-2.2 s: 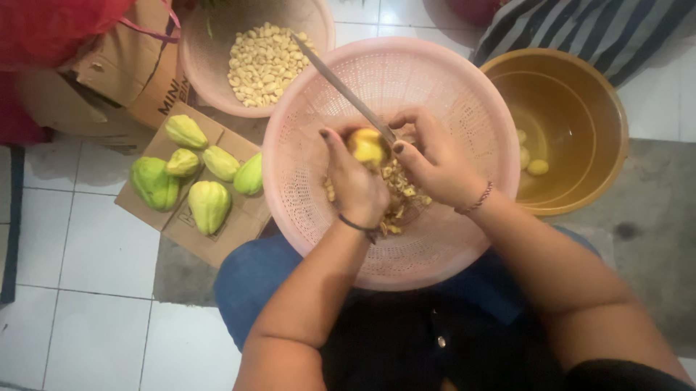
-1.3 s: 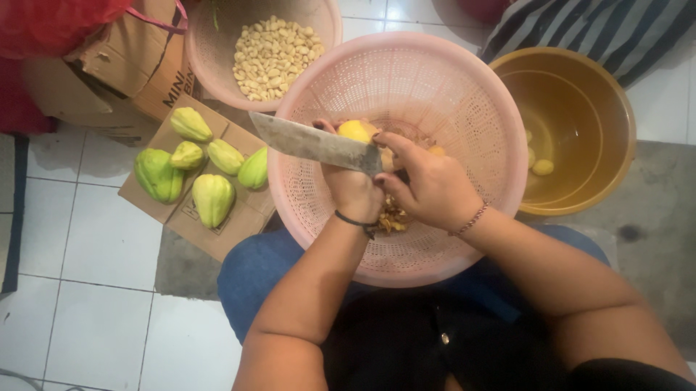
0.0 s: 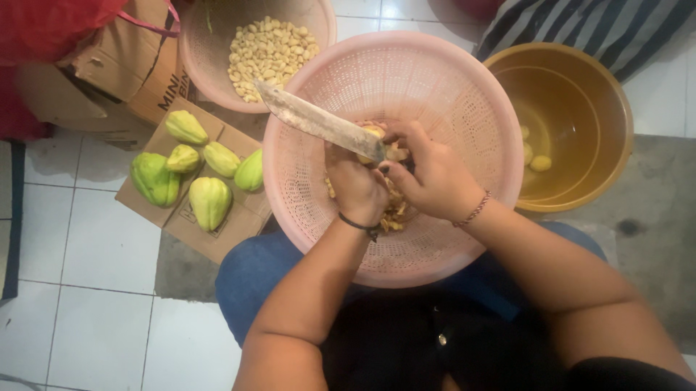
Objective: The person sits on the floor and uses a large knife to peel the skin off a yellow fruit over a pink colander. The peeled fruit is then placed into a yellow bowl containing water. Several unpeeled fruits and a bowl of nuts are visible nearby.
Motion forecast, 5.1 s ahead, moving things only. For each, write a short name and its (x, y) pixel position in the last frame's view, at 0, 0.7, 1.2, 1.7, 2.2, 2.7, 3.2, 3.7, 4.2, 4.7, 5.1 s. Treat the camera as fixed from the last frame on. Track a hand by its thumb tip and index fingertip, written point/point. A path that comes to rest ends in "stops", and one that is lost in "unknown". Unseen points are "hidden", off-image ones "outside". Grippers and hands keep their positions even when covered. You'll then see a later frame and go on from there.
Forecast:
large knife: (341, 133) (343, 130) (340, 140) (335, 156) (337, 149) (339, 141) (339, 145) (341, 134) (343, 131) (378, 101) (369, 104)
yellow fruit: (368, 141) (370, 149) (354, 133) (357, 137) (360, 138) (358, 135) (352, 133) (365, 137) (366, 140) (367, 144) (357, 141)
left hand: (352, 129)/(359, 123) (337, 128)/(359, 124) (326, 120)/(340, 116) (311, 126)/(338, 127) (319, 127)/(339, 129) (326, 123)/(341, 123) (311, 122)/(337, 120) (333, 127)/(344, 121) (338, 126)/(344, 118) (326, 122)/(352, 126) (315, 114)/(343, 120)
right hand: (386, 166)/(389, 131) (389, 164)/(394, 132) (391, 171)/(386, 128) (377, 180)/(379, 139) (380, 175)/(385, 137) (386, 172)/(386, 131) (384, 174)/(382, 129) (387, 167)/(388, 134) (387, 167)/(389, 129) (412, 131)/(395, 135) (407, 142)/(404, 120)

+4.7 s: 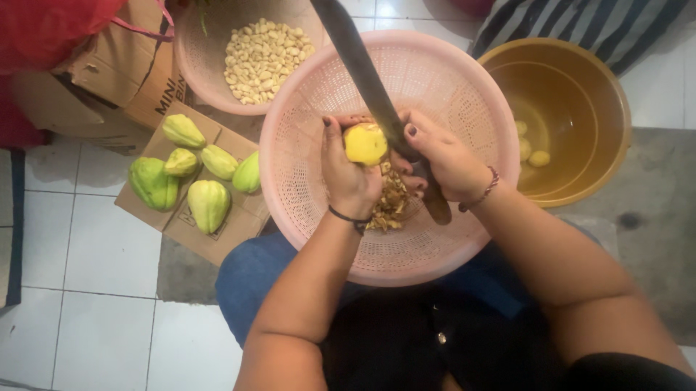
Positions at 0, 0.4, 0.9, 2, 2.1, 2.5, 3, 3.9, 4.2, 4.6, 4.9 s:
large knife: (375, 100) (366, 103) (336, 149) (333, 144) (334, 140) (334, 135) (339, 136) (340, 136) (339, 147) (363, 89) (337, 151)
yellow fruit: (365, 143) (355, 140) (360, 136) (358, 130) (362, 130) (357, 127) (357, 127) (372, 129) (366, 133) (371, 144) (360, 135)
left hand: (324, 121)/(349, 125) (312, 114)/(341, 120) (320, 117)/(350, 120) (316, 121)/(347, 118) (326, 124)/(344, 116) (329, 120)/(337, 112) (330, 117)/(333, 111) (341, 115)/(364, 117) (343, 111)/(353, 120) (333, 114)/(365, 121) (315, 113)/(349, 116)
right hand: (409, 130)/(393, 134) (405, 141)/(402, 119) (386, 175)/(380, 134) (375, 168)/(379, 129) (375, 165)/(380, 129) (382, 168)/(383, 124) (391, 170)/(386, 126) (388, 162)/(392, 127) (387, 169)/(390, 123) (399, 138)/(391, 123) (392, 176)/(386, 127)

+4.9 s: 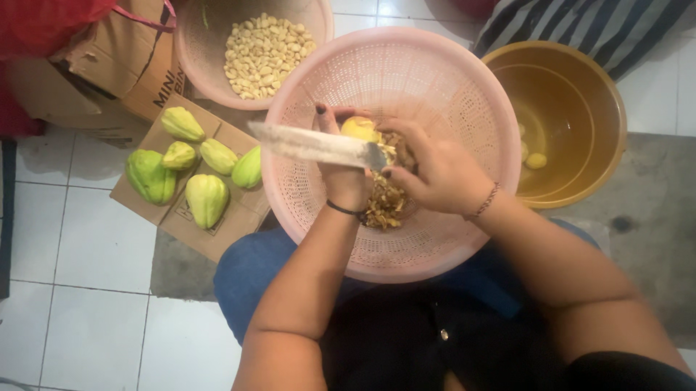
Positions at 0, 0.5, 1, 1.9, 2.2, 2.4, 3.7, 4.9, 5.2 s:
large knife: (337, 150) (339, 133) (338, 159) (382, 88) (341, 149) (340, 150) (337, 140) (348, 112) (340, 152)
yellow fruit: (360, 134) (361, 136) (362, 138) (363, 141) (363, 133) (363, 132) (372, 130) (384, 152) (365, 132)
left hand: (315, 111)/(349, 114) (363, 118)/(374, 123) (302, 125)/(356, 120) (307, 111)/(349, 113) (326, 103)/(352, 114) (373, 115)/(365, 122) (345, 117)/(360, 118) (365, 122)/(373, 136) (341, 108)/(358, 119)
right hand: (392, 175)/(386, 126) (385, 158)/(390, 124) (392, 181)/(384, 140) (415, 132)/(401, 125) (395, 172)/(396, 126) (390, 172)/(389, 127) (381, 164)/(389, 126) (402, 146)/(406, 126) (389, 170)/(392, 124)

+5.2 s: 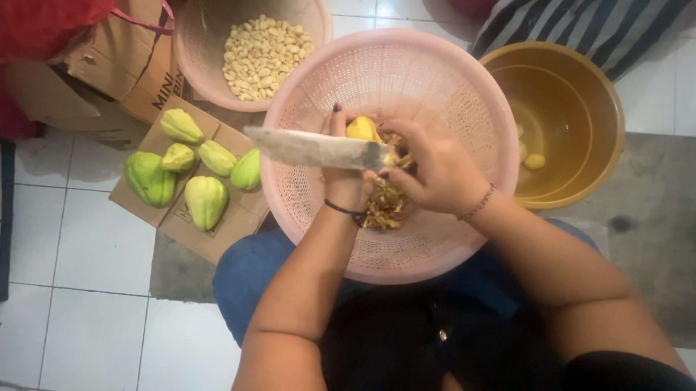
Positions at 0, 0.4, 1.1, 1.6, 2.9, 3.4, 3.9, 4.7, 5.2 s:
large knife: (337, 152) (334, 151) (339, 143) (351, 141) (330, 153) (330, 150) (349, 130) (373, 127) (372, 127)
yellow fruit: (362, 133) (366, 134) (377, 138) (371, 136) (366, 136) (375, 140) (372, 148) (368, 159) (372, 163)
left hand: (338, 109)/(355, 119) (342, 111)/(357, 120) (352, 113)/(373, 125) (346, 112)/(367, 118) (351, 114)/(355, 122) (377, 127)/(378, 128) (367, 117)/(370, 125) (365, 118)/(389, 125) (369, 119)/(394, 128)
right hand: (386, 170)/(389, 124) (380, 172)/(383, 129) (389, 170)/(396, 131) (407, 162)/(402, 121) (384, 177)/(387, 134) (384, 173)/(389, 143) (404, 160)/(389, 142) (419, 136)/(380, 134) (415, 137)/(377, 122)

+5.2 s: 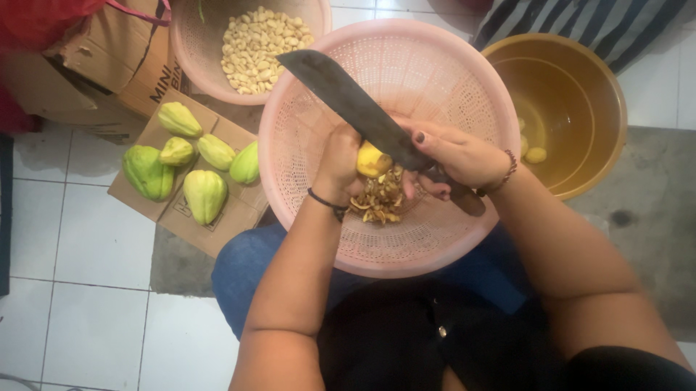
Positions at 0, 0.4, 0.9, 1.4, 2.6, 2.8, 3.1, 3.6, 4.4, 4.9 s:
large knife: (373, 124) (369, 123) (339, 172) (350, 108) (343, 160) (340, 156) (337, 155) (337, 154) (383, 81) (335, 142)
yellow fruit: (373, 160) (373, 159) (355, 137) (355, 136) (362, 141) (362, 140) (362, 140) (366, 142) (364, 133) (359, 125)
left hand: (370, 115)/(395, 124) (367, 115)/(395, 125) (356, 114)/(354, 117) (338, 108)/(346, 115) (356, 106)/(367, 124) (356, 110)/(367, 124) (354, 109)/(364, 128) (359, 110)/(368, 131) (335, 99)/(361, 112) (345, 113)/(347, 103)
right hand: (417, 133)/(378, 118) (407, 137)/(369, 116) (393, 180)/(376, 127) (397, 141)/(381, 113) (394, 178)/(384, 134) (389, 173)/(385, 132) (389, 174)/(383, 136) (385, 171)/(386, 138) (420, 121)/(401, 115) (381, 170)/(382, 122)

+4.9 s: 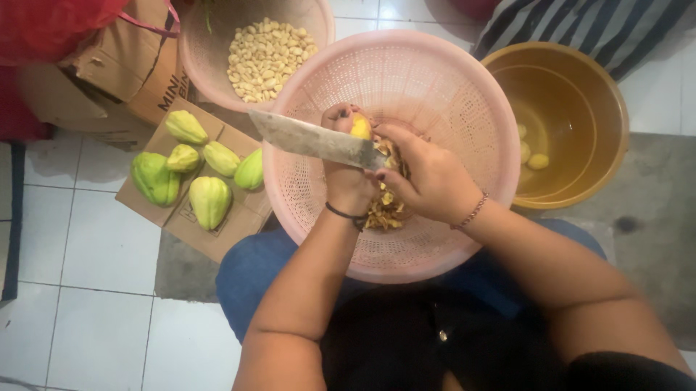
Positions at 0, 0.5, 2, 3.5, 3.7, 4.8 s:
large knife: (336, 147) (336, 132) hidden (335, 138) (336, 134) (332, 139)
yellow fruit: (360, 129) (367, 130) (372, 138) (367, 132) (368, 133) (379, 128)
left hand: (347, 118)/(348, 108) (356, 127)/(353, 119) (339, 115)/(371, 123) (339, 118)/(362, 125) (346, 114)/(367, 123) (366, 120)/(367, 120)
right hand: (381, 175)/(382, 127) (380, 164)/(386, 132) (412, 134)/(404, 115) (383, 168)/(384, 133) (384, 166)/(386, 130) (382, 165)/(391, 131)

